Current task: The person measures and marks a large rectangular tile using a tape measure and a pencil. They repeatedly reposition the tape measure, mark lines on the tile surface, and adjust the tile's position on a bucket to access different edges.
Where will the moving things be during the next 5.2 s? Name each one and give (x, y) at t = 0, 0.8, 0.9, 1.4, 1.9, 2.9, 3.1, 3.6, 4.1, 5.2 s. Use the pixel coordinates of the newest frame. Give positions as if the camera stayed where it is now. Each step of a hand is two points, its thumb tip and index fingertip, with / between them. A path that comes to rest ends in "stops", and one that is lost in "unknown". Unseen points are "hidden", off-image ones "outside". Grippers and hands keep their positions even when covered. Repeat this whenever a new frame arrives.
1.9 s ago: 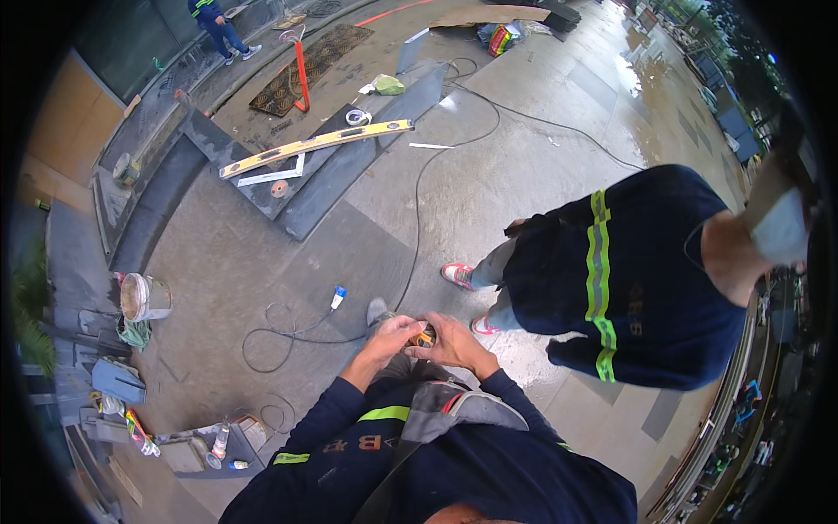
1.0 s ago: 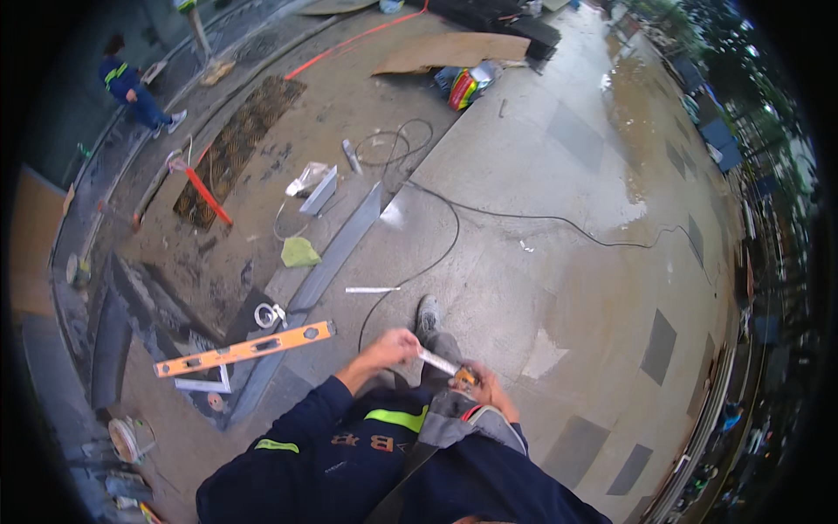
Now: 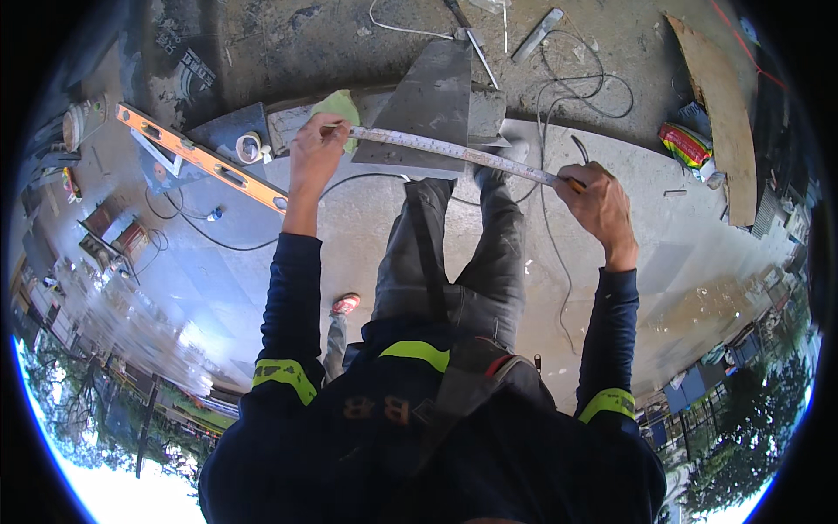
orange and black tape measure: (571, 187) (582, 181) (583, 182) (531, 86) (522, 84) (522, 86) (521, 84) (510, 74) stops
left hand: (346, 123)/(341, 119) (356, 147)/(349, 145) (356, 148)/(350, 146) (393, 72)/(388, 70) (410, 75)/(401, 74) (414, 73)/(397, 70) (414, 71)/(396, 69) (415, 65)/(400, 65) (419, 65)/(401, 67) (384, 113)/(377, 101)
right hand: (565, 185)/(566, 177) (574, 185)/(574, 175) (574, 184)/(573, 177) (529, 86)/(528, 85) (521, 82)/(520, 81) (520, 86)/(519, 83) (518, 85)/(518, 82) (509, 73)/(509, 72) (511, 73)/(511, 72) (516, 73)/(517, 72)

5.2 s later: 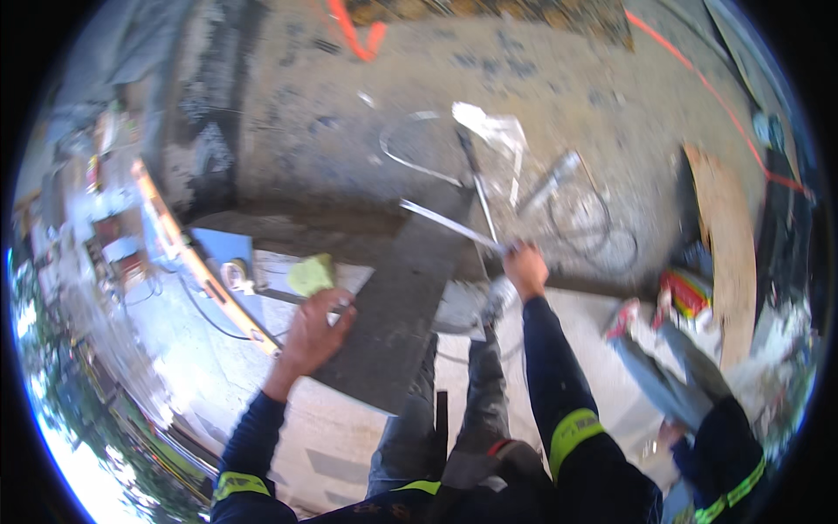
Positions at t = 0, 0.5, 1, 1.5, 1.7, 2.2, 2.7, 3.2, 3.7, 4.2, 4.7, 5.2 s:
orange and black tape measure: (512, 250) (551, 382) (549, 452) (538, 459) (533, 474) hidden hidden hidden hidden hidden (406, 416) (290, 421)
left hand: (348, 313)/(345, 297) (388, 383)/(334, 337) (405, 389)/(365, 331) (395, 384)/(363, 328) (395, 380)/(361, 322) (399, 381)/(364, 323) (404, 392)/(373, 333) (401, 394)/(374, 340) (359, 399)/(344, 380) (430, 496)/(432, 487) (405, 488)/(407, 482) (297, 495)/(300, 491)
right hand: (511, 249)/(514, 246) (547, 381)/(548, 382) (534, 451)/(535, 447) (533, 459)/(541, 447) (552, 470)/(564, 456) (522, 441)/(522, 433) (539, 402)/(535, 388) (529, 388)/(528, 375) (542, 398)/(540, 386) (537, 420)/(537, 414) (374, 411)/(389, 398) (316, 455)/(332, 447)

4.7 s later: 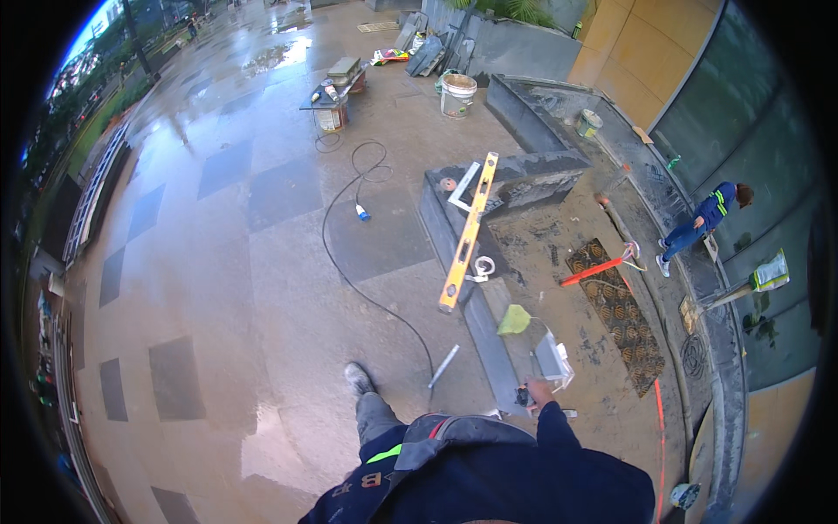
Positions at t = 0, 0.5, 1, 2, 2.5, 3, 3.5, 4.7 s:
orange and black tape measure: (524, 396) (437, 335) (355, 272) hidden hidden (290, 66) (281, 78) (305, 63)
left hand: (361, 464)/(365, 463) (226, 352)/(229, 355) (213, 304)/(216, 309) (185, 152)/(186, 157) (229, 122)/(229, 128) (228, 104)/(226, 109) (289, 71)/(290, 77) (310, 66)/(310, 68)
right hand: (525, 378)/(520, 384) (411, 367)/(416, 377) (346, 258)/(354, 270) (280, 163)/(286, 173) (332, 24)/(347, 15) (291, 60)/(296, 67) (287, 75)/(288, 82) (329, 91)/(333, 92)

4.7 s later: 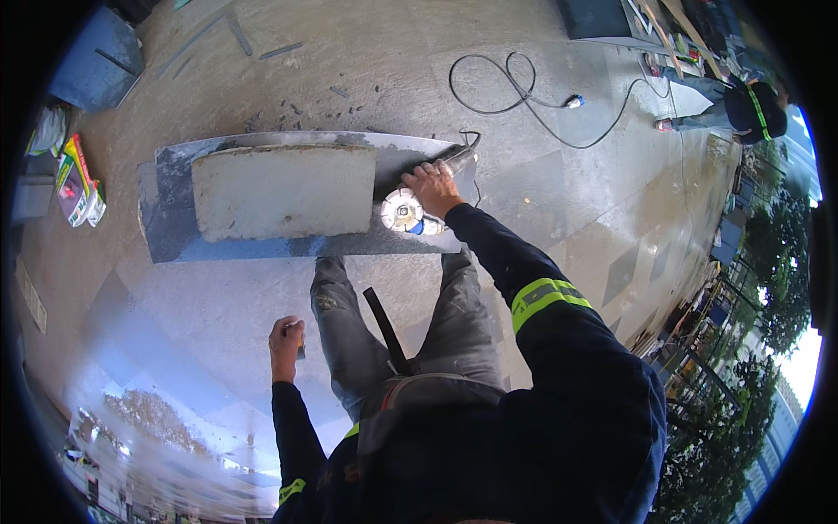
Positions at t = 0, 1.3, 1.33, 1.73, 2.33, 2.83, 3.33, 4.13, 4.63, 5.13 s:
orange and black tape measure: (297, 346) (387, 309) (386, 309) (233, 279) (227, 234) (247, 378) (164, 380) (96, 275) (110, 304) (164, 299)
angle grinder: (424, 190) (481, 120) (481, 118) (483, 108) stops
pale concrete block: (284, 193) (284, 193) (284, 193) (284, 193) (286, 198) (322, 370) (210, 377) (103, 233) stops
left hand: (300, 322)/(297, 320) (403, 314)/(378, 322) (401, 313)/(378, 321) (243, 268)/(220, 263) (238, 224)/(231, 215) (259, 375)/(269, 362) (166, 371)/(171, 366) (93, 264)/(97, 268) (109, 289)/(112, 291) (166, 281)/(173, 268)
right hand: (415, 190)/(408, 177) (477, 115)/(475, 115) (480, 120)/(478, 121) (439, 166)/(437, 154) (360, 192)/(367, 182) (421, 366)/(425, 386) (275, 390)/(294, 398) (115, 208)/(125, 203) (150, 297)/(158, 290) (191, 289)/(195, 285)

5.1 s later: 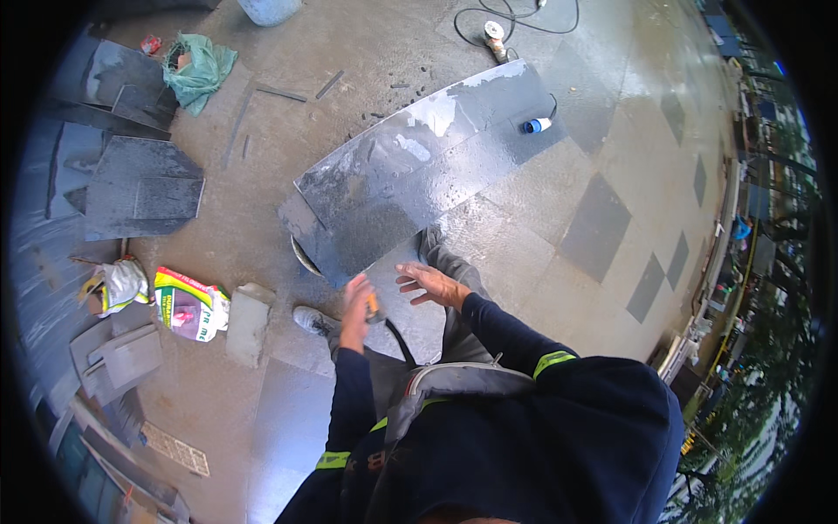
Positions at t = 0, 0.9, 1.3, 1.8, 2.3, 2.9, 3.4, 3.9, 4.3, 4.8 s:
orange and black tape measure: (372, 307) (369, 225) (371, 255) (406, 346) (295, 271) (306, 178) (495, 57) (513, 5) outside outside
long narrow dark tile: (419, 151) (429, 145) (426, 151) (420, 210) (378, 135) (409, 64) (545, 21) outside outside outside
left hand: (368, 286)/(366, 275) (321, 178)/(310, 173) (328, 205)/(317, 202) (316, 275)/(297, 290) (228, 164)/(267, 142) outside unknown
right hand: (405, 267)/(399, 271) (361, 204)/(373, 206) (367, 236)/(369, 240) (399, 313)/(384, 306) (353, 236)/(327, 206) (432, 152)/(369, 87) (571, 74)/(531, 36) outside outside outside

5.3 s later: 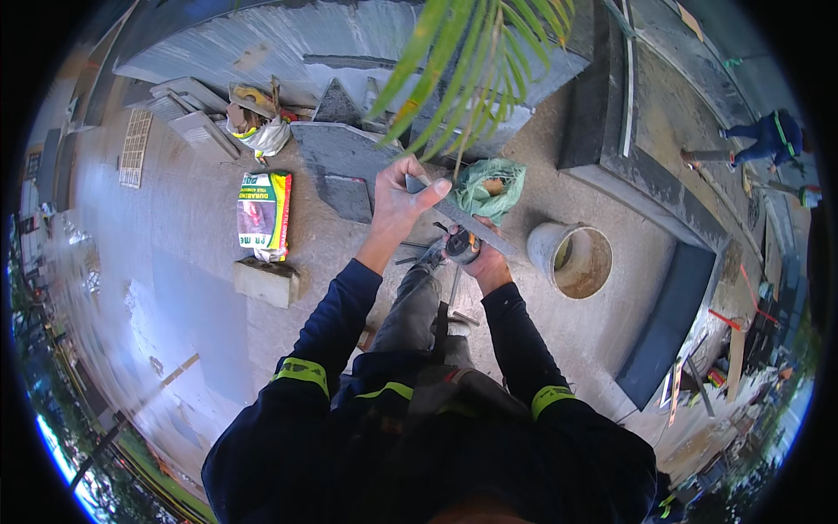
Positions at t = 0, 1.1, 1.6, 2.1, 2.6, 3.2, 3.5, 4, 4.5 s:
orange and black tape measure: (461, 245) (502, 262) (478, 381) (363, 392) (272, 371) (278, 348) (285, 371) (270, 354) (283, 390)
long narrow dark tile: (461, 219) (467, 51) (443, 128) stops
left hand: (447, 185)/(422, 189) (445, 55)/(421, 56) (388, 201)/(381, 191) (294, 251)/(300, 243) (307, 177)/(323, 151) (269, 147)/(275, 144) (307, 147)/(313, 144) (318, 259)/(325, 256) (394, 291)/(395, 289)
right hand: (479, 216)/(455, 215) (509, 237)/(497, 244) (492, 359)/(483, 360) (372, 386)/(370, 382) (285, 366)/(280, 362) (287, 344)/(299, 367) (291, 370)/(302, 386) (277, 356)/(282, 354) (293, 394)/(300, 410)

